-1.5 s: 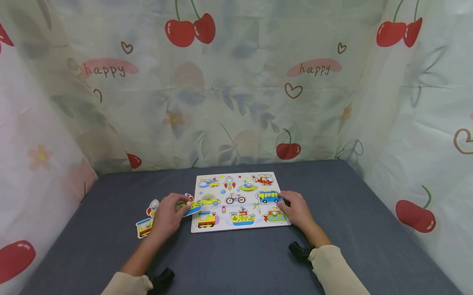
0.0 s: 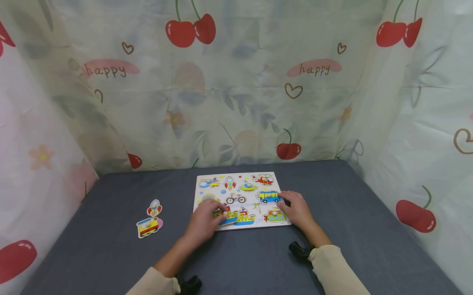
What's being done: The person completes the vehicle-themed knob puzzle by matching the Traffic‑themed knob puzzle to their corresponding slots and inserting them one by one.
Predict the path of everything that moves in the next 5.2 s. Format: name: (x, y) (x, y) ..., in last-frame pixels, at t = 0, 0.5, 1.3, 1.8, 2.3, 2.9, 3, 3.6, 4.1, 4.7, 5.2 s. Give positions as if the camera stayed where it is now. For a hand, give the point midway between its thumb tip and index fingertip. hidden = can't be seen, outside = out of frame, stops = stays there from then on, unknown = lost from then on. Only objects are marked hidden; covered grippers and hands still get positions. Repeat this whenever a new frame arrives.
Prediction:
ship puzzle piece: (226, 216) (235, 218) (242, 217) stops
left hand: (227, 212) (235, 212) (244, 211) (244, 213) (245, 214) (243, 215) (241, 215) (221, 201) (203, 190) (180, 187) (168, 194)

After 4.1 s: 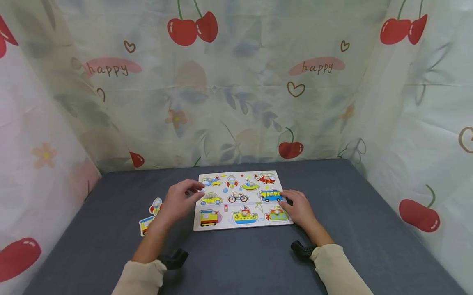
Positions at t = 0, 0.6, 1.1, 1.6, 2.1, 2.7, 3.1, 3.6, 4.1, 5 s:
rocket puzzle piece: (155, 206) (155, 206) (155, 206) (157, 206) (157, 207) (158, 203) (165, 197) (176, 191) (187, 189) (211, 185)
left hand: (205, 189) (182, 186) (170, 192) (163, 202) (161, 203) (162, 200) (168, 194) (178, 189) (189, 187) (214, 184)

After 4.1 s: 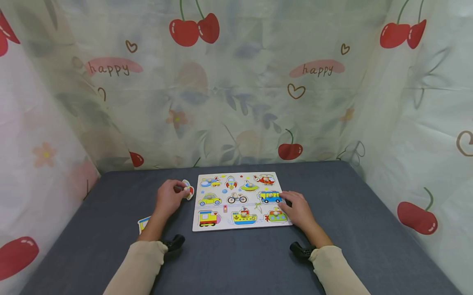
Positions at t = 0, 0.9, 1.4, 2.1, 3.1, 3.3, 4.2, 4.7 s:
rocket puzzle piece: (187, 189) (210, 185) (217, 184) (227, 180) (230, 180) stops
left hand: (189, 187) (214, 184) (219, 183) (229, 179) stops

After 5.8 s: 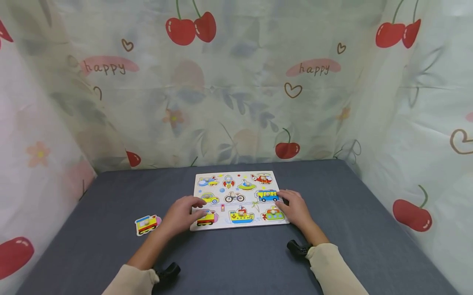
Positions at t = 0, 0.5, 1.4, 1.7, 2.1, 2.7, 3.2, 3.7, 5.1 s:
train puzzle piece: (148, 225) (148, 225) (148, 225) (148, 225) (149, 224) (148, 224) (151, 224) (161, 222) (201, 220)
left hand: (208, 207) (189, 212) (166, 217) (162, 219) (156, 221) (153, 221) (155, 221) (165, 219) (203, 217)

